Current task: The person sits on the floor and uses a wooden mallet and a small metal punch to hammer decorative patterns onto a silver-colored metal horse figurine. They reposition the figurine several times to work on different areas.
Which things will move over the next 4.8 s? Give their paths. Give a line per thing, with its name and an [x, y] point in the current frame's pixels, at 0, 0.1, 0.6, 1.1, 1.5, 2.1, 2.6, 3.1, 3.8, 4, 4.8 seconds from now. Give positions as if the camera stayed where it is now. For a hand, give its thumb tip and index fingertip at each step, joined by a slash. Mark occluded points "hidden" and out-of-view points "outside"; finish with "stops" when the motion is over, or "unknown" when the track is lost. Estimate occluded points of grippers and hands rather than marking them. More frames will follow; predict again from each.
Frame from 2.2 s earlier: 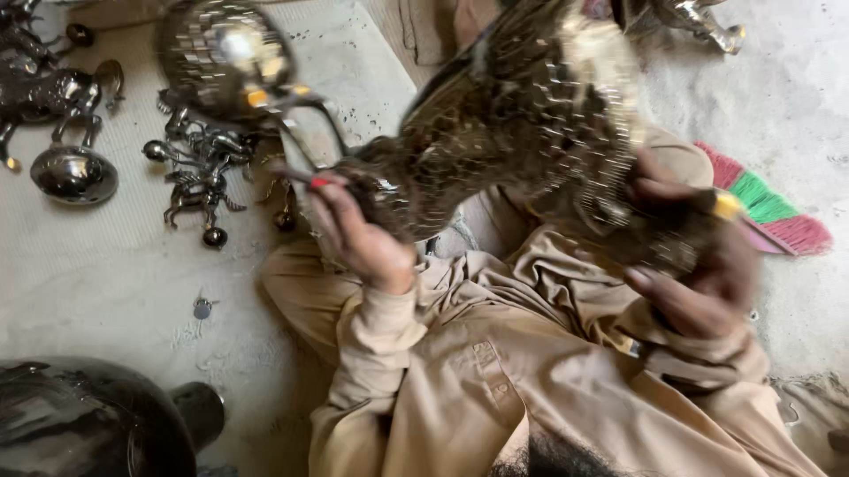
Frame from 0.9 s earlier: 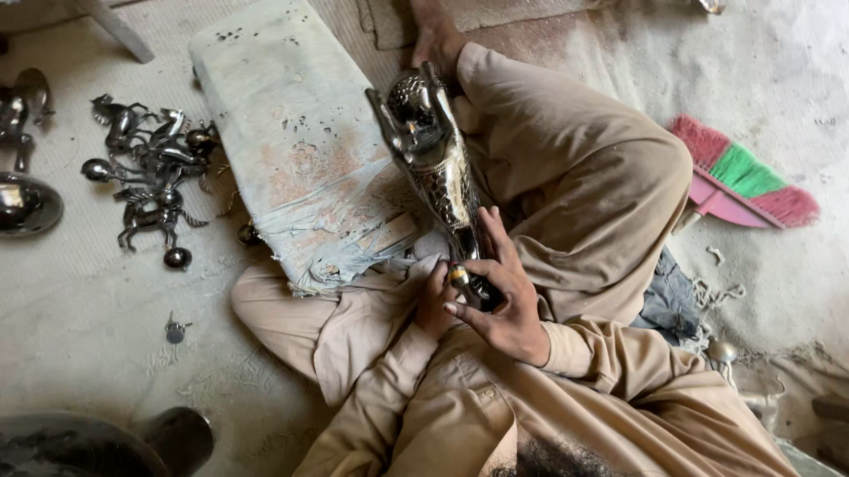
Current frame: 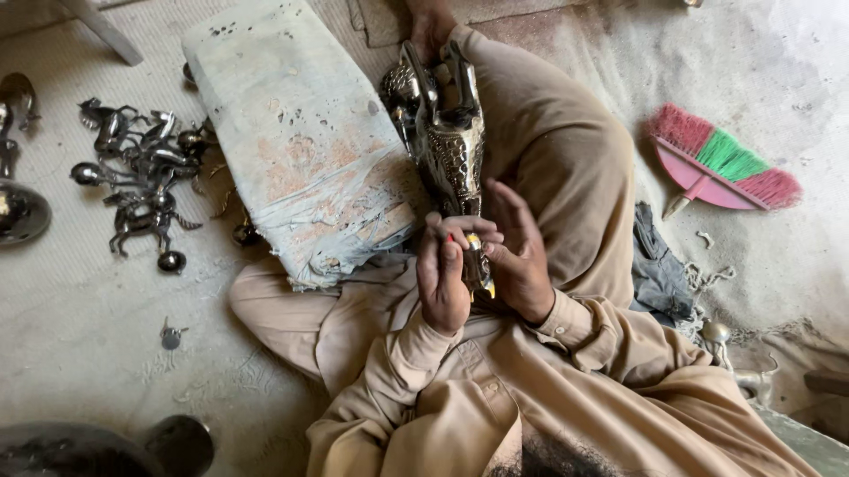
large silver horse figurine on ball base: [448, 159] [444, 155] [436, 145] [479, 140] stops
small metal punch with red band: [448, 238] [441, 221] [414, 218] [391, 214] [400, 196] [429, 186] hidden hidden hidden [444, 189] [447, 181]
flat wooden mallet stick: hidden hidden hidden hidden hidden [606, 112] [589, 179] [575, 182] [589, 183] [590, 180] [569, 141]
left hand: [448, 246]/[465, 249] [446, 230]/[460, 230] [424, 235]/[441, 230] [397, 216]/[388, 209] [435, 202]/[409, 186] [453, 189]/[428, 160] [454, 190]/[446, 175] [453, 193]/[443, 176] [461, 194]/[447, 179] stops
right hand: [483, 238]/[491, 172] [479, 238]/[475, 177] [487, 248]/[488, 195] [553, 182]/[561, 160] [550, 204]/[566, 180] [636, 181]/[671, 132] [628, 184]/[610, 160] [629, 188]/[609, 165] [634, 179]/[603, 161] [635, 177]/[608, 154] [635, 151]/[596, 128]

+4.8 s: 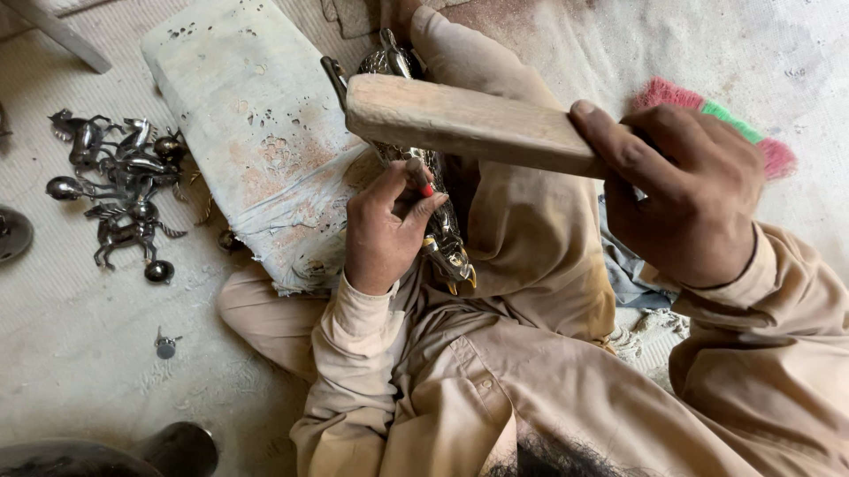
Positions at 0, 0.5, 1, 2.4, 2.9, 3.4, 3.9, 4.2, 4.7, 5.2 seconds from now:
small metal punch with red band: [423, 183] [430, 182] [437, 173] hidden [404, 198] hidden hidden hidden hidden hidden
flat wooden mallet stick: [544, 136] [568, 140] [587, 125] [588, 182] [584, 215] [586, 214] [602, 203] [621, 203] [601, 202] [616, 194]
left hand: [444, 193]/[423, 177] [447, 200]/[426, 176] [456, 205]/[432, 168] [417, 197]/[403, 183] [428, 197]/[424, 188] [432, 191]/[423, 183] [431, 196]/[430, 193] [430, 192]/[417, 180] [426, 194]/[433, 190] [430, 195]/[416, 183]
right hand: [614, 143]/[569, 121] [598, 128]/[566, 109] [634, 130]/[578, 99] [603, 172]/[552, 170] [604, 198]/[544, 207] [600, 203]/[546, 198] [610, 190]/[553, 181] [609, 194]/[554, 177] [613, 195]/[567, 192] [609, 189]/[568, 177]

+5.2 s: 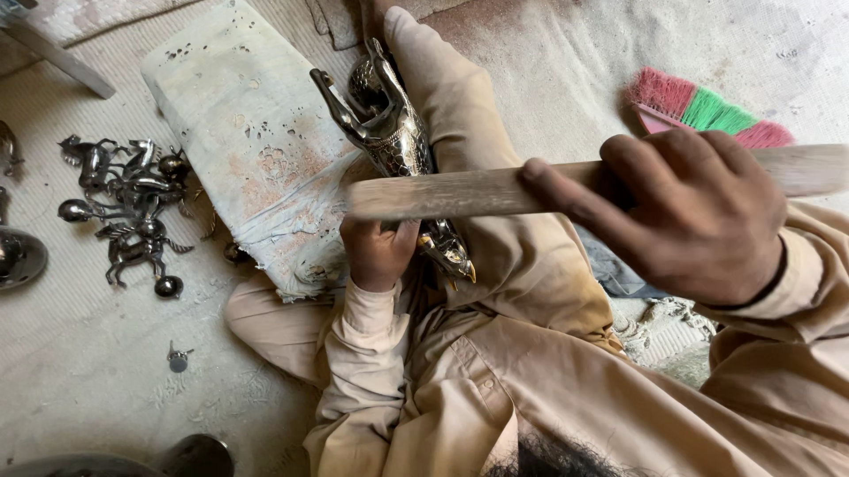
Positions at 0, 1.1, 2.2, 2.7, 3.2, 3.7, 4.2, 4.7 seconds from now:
flat wooden mallet stick: [590, 186] [582, 168] [586, 175] [592, 169] [556, 167] [566, 162] [600, 156] [570, 144]
left hand: [418, 202]/[403, 192] [425, 202]/[410, 185] [429, 207]/[410, 191] [428, 202]/[412, 193] [431, 204]/[414, 190] [432, 206]/[415, 189] [432, 206]/[417, 206] [432, 206]/[416, 190]
right hand: [585, 181]/[540, 174] [596, 163]/[530, 152] [589, 166]/[525, 152] [585, 168]/[525, 149] [583, 169]/[531, 149] [566, 150]/[508, 130] [593, 160]/[525, 135] [580, 153]/[528, 123]

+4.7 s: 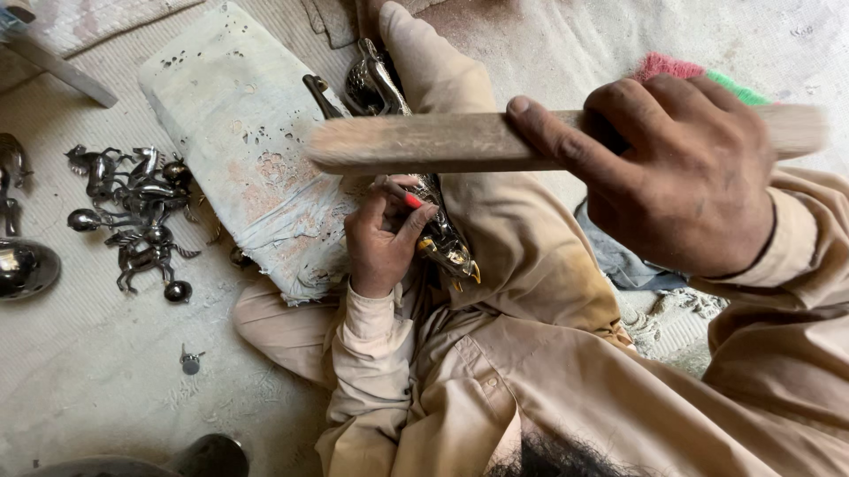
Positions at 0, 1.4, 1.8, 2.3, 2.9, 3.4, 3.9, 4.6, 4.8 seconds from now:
flat wooden mallet stick: [564, 139] [578, 168] [578, 171] [583, 175] [583, 169] [568, 164] [552, 163] [557, 155] [575, 156]
left hand: [430, 205]/[414, 188] [428, 205]/[420, 184] [424, 205]/[418, 180] [419, 198]/[415, 180] [428, 200]/[419, 182] [426, 193]/[416, 173] [435, 196]/[422, 171] stops
right hand: [575, 148]/[520, 119] [578, 159]/[560, 144] [574, 169]/[563, 150] [578, 174]/[561, 152] [579, 168]/[569, 144] [584, 159]/[568, 140] [593, 162]/[561, 142] [603, 139]/[578, 115] [586, 141]/[557, 124]

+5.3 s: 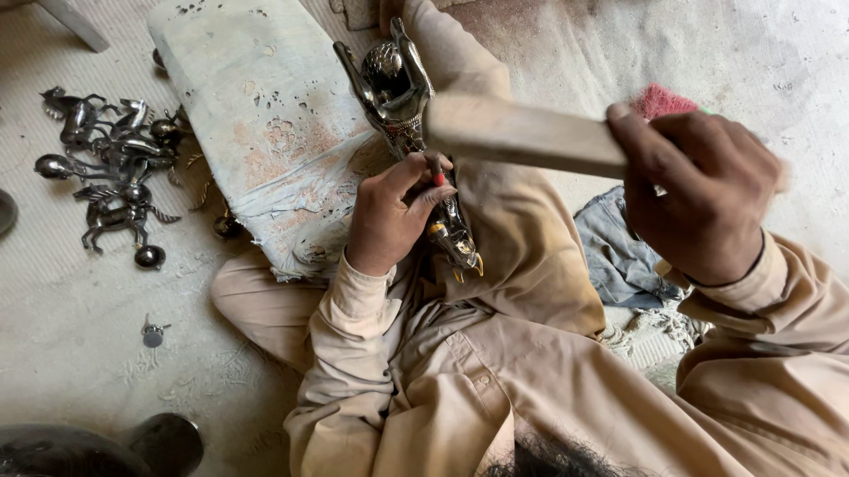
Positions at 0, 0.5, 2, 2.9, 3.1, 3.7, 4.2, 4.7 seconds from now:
large silver horse figurine on ball base: [409, 133] [409, 133] [409, 133] [409, 133] [409, 133] [422, 155] [424, 147] [443, 125]
small metal punch with red band: [436, 172] [438, 169] [437, 164] [372, 167] [316, 183] [332, 254] [291, 175] outside
flat wooden mallet stick: [597, 146] [597, 137] [601, 123] [608, 115] [583, 133] hidden hidden hidden
left hand: [454, 188]/[441, 164] [456, 189]/[445, 168] [460, 186]/[447, 172] [414, 170]/[394, 156] [352, 184]/[338, 173] [330, 223]/[322, 223] [303, 164]/[301, 151] outside/[371, 2]
right hand: [622, 151]/[607, 128] [638, 151]/[595, 129] [642, 125]/[608, 92] [633, 117]/[617, 82] [566, 166]/[584, 137] [459, 313]/[475, 248] [463, 250]/[472, 225] [493, 211]/[490, 196]

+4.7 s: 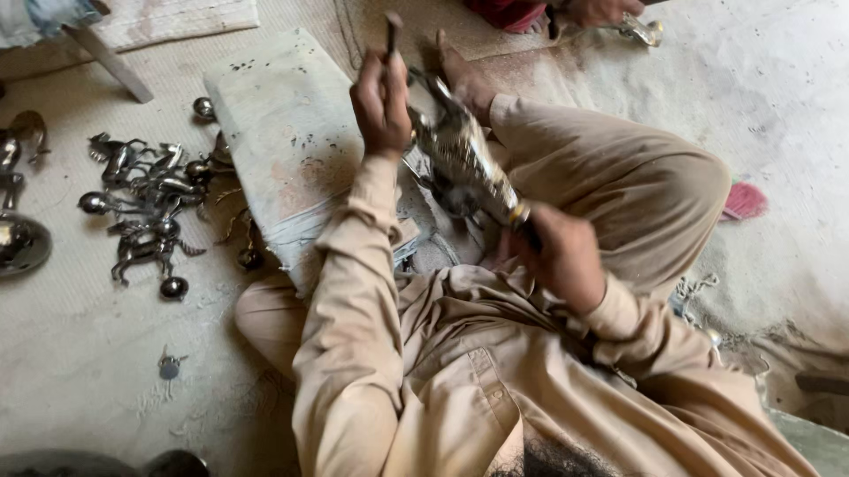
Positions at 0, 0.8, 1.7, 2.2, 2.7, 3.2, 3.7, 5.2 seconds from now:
large silver horse figurine on ball base: [460, 159] [503, 147] [364, 179] [389, 146] [433, 127] [424, 136] [406, 173] [452, 213]
small metal punch with red band: [391, 40] [429, 232] [455, 246] [508, 234] [252, 372] hidden hidden hidden
left hand: [389, 51]/[404, 63] [452, 245]/[460, 249] [458, 258]/[456, 246] [503, 251]/[494, 231] [253, 360]/[257, 364] [277, 376]/[281, 392] [268, 385]/[271, 388] [437, 284]/[451, 296]
right hand: [511, 229]/[508, 216] [566, 34]/outside [371, 86]/[339, 14] [369, 26]/[370, 7] [402, 33]/outside [408, 43]/[397, 14] [417, 114]/[400, 90] [393, 125]/[392, 89]

